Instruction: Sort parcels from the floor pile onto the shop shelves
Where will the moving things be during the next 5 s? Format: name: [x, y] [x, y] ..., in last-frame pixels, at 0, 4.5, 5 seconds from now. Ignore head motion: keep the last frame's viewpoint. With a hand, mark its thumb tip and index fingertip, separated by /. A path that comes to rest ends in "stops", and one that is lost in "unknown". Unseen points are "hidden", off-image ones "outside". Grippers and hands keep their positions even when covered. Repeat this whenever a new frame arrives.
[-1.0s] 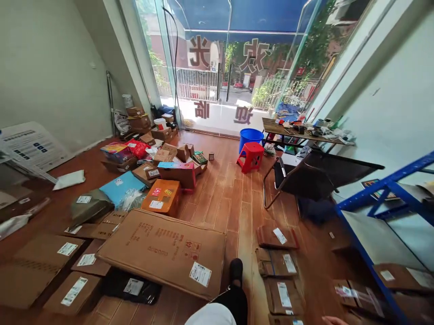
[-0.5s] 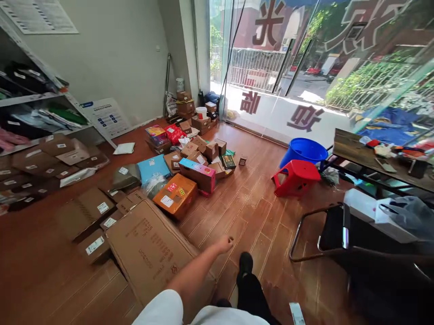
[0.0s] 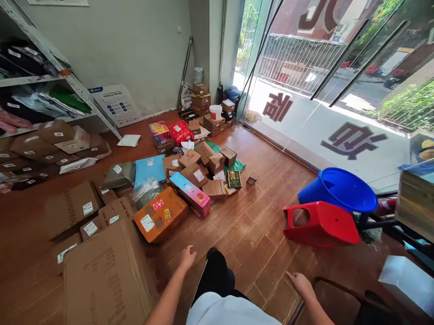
brown cardboard box with white label: hidden [202, 221] [181, 218]
left hand: [195, 252]/[193, 248] [197, 231]/[198, 243] unknown

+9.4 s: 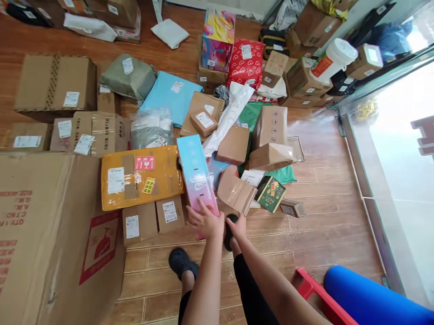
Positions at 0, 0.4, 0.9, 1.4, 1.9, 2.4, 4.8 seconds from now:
taped brown box with two white labels: [236, 191] [239, 185] [239, 186] [241, 187] [248, 208] [238, 260] [150, 264]
left hand: [221, 211]/[198, 199] [227, 202]/[209, 195] [227, 199]/[211, 190] [237, 177]/[226, 175] [264, 224]/[259, 217] unknown
right hand: [227, 217]/[236, 211] [235, 198]/[240, 178] [238, 201]/[240, 179] [260, 186]/[254, 188] [270, 217]/[255, 218] [258, 222]/[249, 225] [307, 240]/[308, 244]

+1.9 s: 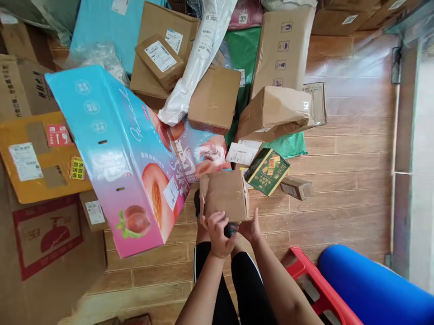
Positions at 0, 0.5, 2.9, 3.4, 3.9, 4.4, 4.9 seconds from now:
taped brown box with two white labels: [224, 196] [206, 262] [120, 251] stops
small white mailer envelope: [243, 153] [243, 153] [243, 153] [243, 153] [246, 156] [256, 192] [302, 201]
small slim brown box: [297, 188] [297, 188] [297, 188] [297, 188] [297, 188] [299, 187] [301, 207]
right hand: [255, 209]/[236, 208] [236, 217]/[226, 218] [306, 257]/[307, 256] [281, 179]/[281, 181] unknown

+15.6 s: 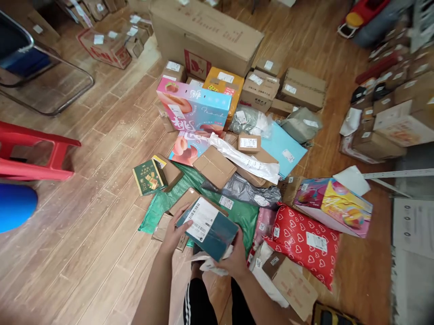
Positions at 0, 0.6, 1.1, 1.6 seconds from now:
small white mailer envelope: [210, 265] [266, 180] [261, 144] [274, 159]
long crumpled brown box: [178, 226] [197, 194] [204, 191] [210, 189]
squarish taped brown box with large label: [212, 213] [217, 198] [213, 198] [209, 198]
teal and brown box with white label: [209, 227] [203, 205] [205, 209] [207, 212]
small brown box with barcode label: [249, 143] [249, 143] [246, 143] [263, 153]
left hand: [188, 218]/[191, 206] [199, 195]/[199, 188] unknown
right hand: [208, 263]/[230, 223] [261, 164]/[267, 155] [246, 148]/[242, 134] [262, 160]/[266, 139]

